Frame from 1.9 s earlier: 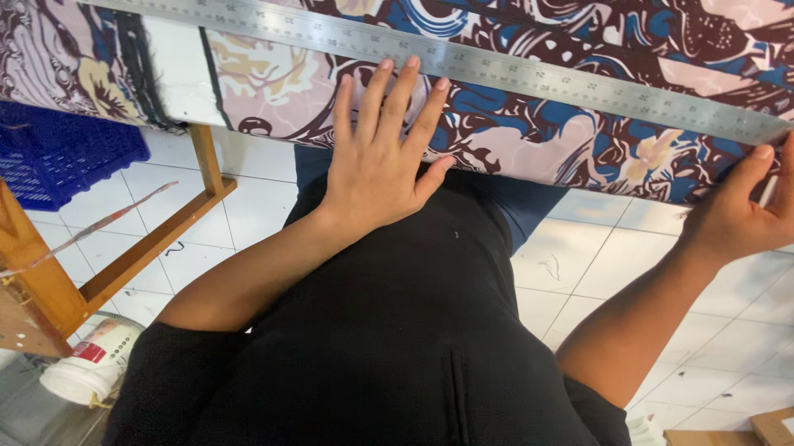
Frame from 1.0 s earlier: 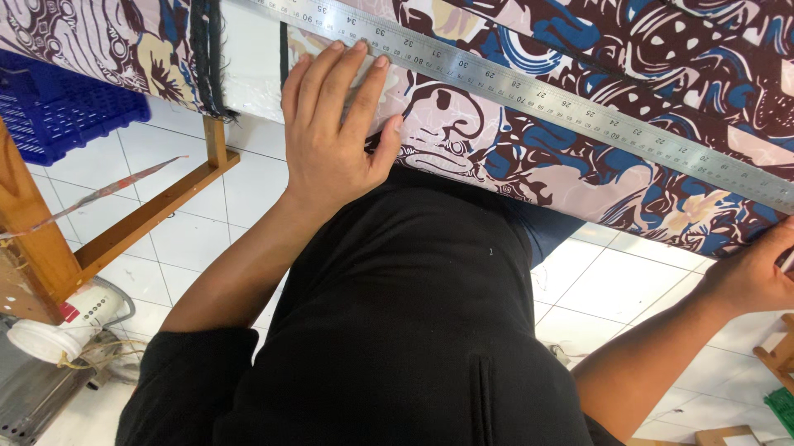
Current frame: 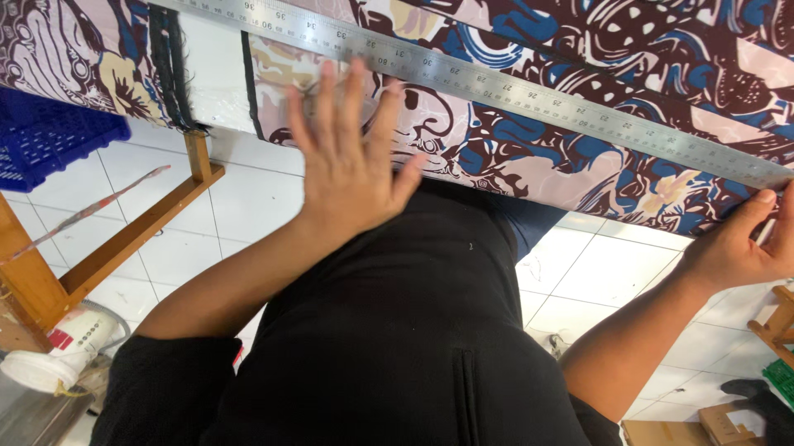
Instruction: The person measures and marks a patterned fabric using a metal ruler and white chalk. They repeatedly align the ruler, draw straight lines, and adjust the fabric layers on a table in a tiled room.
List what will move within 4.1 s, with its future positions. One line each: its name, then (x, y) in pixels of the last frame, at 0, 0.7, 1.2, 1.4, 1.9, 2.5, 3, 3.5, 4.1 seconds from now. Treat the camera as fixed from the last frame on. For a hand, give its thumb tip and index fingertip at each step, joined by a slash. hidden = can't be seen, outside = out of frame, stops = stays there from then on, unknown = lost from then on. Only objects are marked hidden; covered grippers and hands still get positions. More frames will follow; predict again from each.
long metal ruler: (682, 147) (653, 146) (690, 147) (692, 154) (684, 155) (636, 135) (519, 121) (522, 129) (643, 167)
white tailor's chalk: hidden hidden (735, 202) (630, 130) (586, 98) (504, 74) (305, 15) (395, 51) (502, 94)
left hand: (420, 153)/(389, 81) (479, 171)/(479, 101) (486, 171)/(500, 98) (485, 170)/(496, 96) (482, 171)/(490, 100) (478, 166)/(480, 97) (452, 175)/(459, 110) (447, 176)/(449, 107) (466, 179)/(496, 111)
right hand: (767, 196)/(786, 184) (741, 195)/(770, 186) (717, 172)/(738, 184) (603, 128)/(624, 123) (591, 98)/(593, 91) (523, 80)/(516, 71) (320, 24)/(303, 7) outside (506, 101)/(510, 93)

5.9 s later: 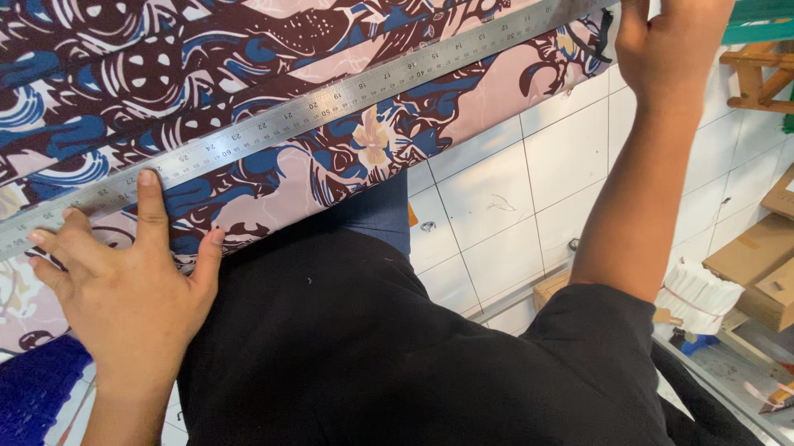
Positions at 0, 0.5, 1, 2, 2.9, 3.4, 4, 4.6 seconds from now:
long metal ruler: (325, 104) (324, 82) (320, 116) (322, 98) (318, 98) (301, 100) (302, 101) (313, 97)
white tailor's chalk: hidden hidden hidden hidden (455, 62) (461, 57) (393, 63) (398, 84)
left hand: (208, 242)/(142, 197) (202, 241)/(134, 200) (197, 238)/(129, 189) (99, 214)/(61, 193) (66, 233)/(27, 208) (123, 238)/(36, 196) (183, 197)/(89, 129) (160, 251)/(91, 212)

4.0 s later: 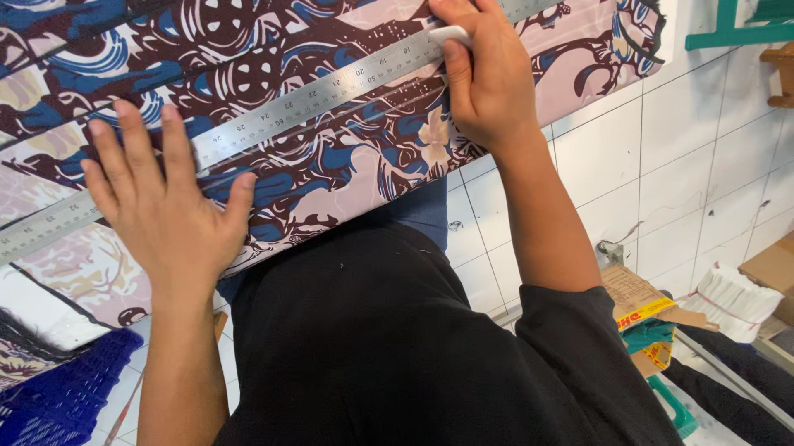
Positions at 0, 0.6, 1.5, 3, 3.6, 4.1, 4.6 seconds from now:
long metal ruler: (362, 76) (370, 74) (367, 85) (353, 87) (338, 93) (344, 85) (349, 87)
white tailor's chalk: (450, 36) (453, 58) (470, 68) (485, 67) (466, 73) (474, 67) (489, 63)
left hand: (249, 169)/(171, 104) (221, 225)/(164, 185) (217, 228)/(165, 194) (222, 218)/(146, 193) (220, 222)/(149, 194) (222, 219)/(147, 191) (229, 220)/(148, 190)
right hand: (448, 40)/(442, 9) (456, 58)/(456, 37) (470, 70)/(468, 50) (478, 69)/(483, 34) (461, 74)/(461, 38) (466, 72)/(471, 40) (484, 65)/(486, 31)

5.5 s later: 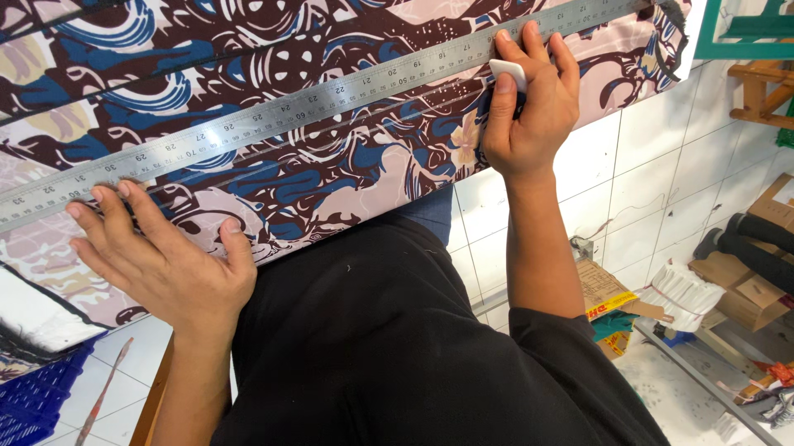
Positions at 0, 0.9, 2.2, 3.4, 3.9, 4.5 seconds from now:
long metal ruler: (395, 77) (400, 76) (401, 75) (399, 71) (378, 76) (398, 60)
white tailor's chalk: (509, 73) (506, 75) (512, 73) (512, 69) (521, 66) (524, 53)
left hand: (226, 223)/(123, 186) (230, 222)/(129, 187) (231, 223)/(126, 188) (235, 216)/(129, 181) (231, 207)/(127, 171) (232, 202)/(128, 168)
right hand: (507, 71)/(506, 58) (506, 72)/(504, 60) (513, 72)/(511, 54) (510, 67)/(509, 54) (517, 66)/(520, 32) (517, 50)/(520, 21)

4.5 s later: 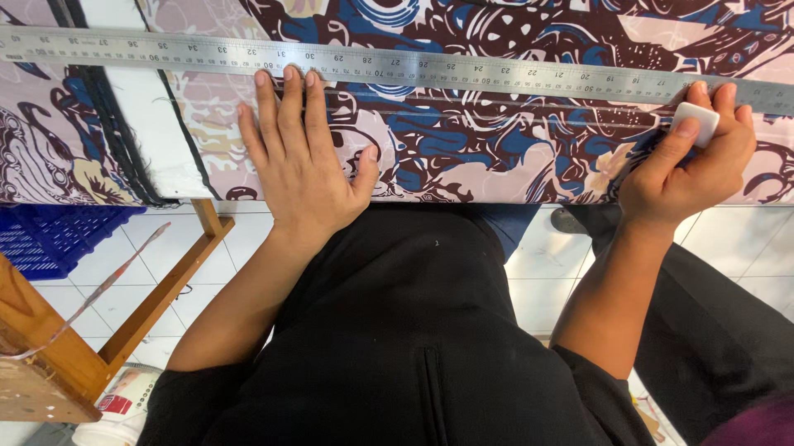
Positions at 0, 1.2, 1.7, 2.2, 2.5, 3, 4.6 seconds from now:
long metal ruler: (587, 82) (588, 75) (599, 81) (601, 77) (607, 75) (583, 85) (473, 106)
white tailor's chalk: (695, 123) (691, 113) (718, 85) (709, 69) (643, 60) (433, 50) hidden
left hand: (368, 145)/(308, 78) (413, 146)/(367, 70) (483, 150)/(471, 72) (486, 150)/(476, 85) (488, 149)/(482, 78) (458, 171)/(453, 91) (331, 139)/(284, 76)
right hand: (692, 118)/(704, 93) (688, 110)/(698, 81) (722, 97)/(731, 86) (726, 81)/(724, 67) (672, 75)/(659, 65) (458, 54)/(448, 47) outside

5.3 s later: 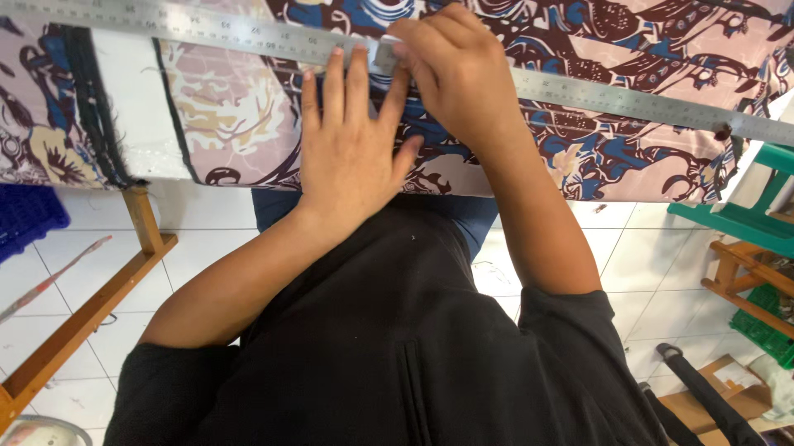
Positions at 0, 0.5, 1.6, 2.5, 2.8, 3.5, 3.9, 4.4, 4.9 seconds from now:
long metal ruler: (546, 88) (578, 91) (528, 85) (548, 85) (548, 86) (541, 78) (546, 73) (550, 74) (553, 74)
white tailor's chalk: (391, 40) hidden hidden (606, 127) (604, 126) (604, 121) (610, 120) (616, 125) (616, 127)
left hand: (417, 139)/(401, 62) (414, 125)/(403, 74) (397, 121)/(385, 76) (395, 131)/(380, 80) (392, 136)/(378, 75) (393, 133)/(380, 71) (394, 127)/(377, 69) (386, 124)/(367, 63) (391, 123)/(371, 64)
right hand: (405, 48)/(396, 25) (556, 77)/(550, 58) (791, 126)/(790, 128) (603, 129)/(611, 124) (602, 127)/(608, 123) (602, 121)/(607, 118) (604, 122)/(616, 107) (614, 127)/(620, 118) (618, 127)/(620, 120)

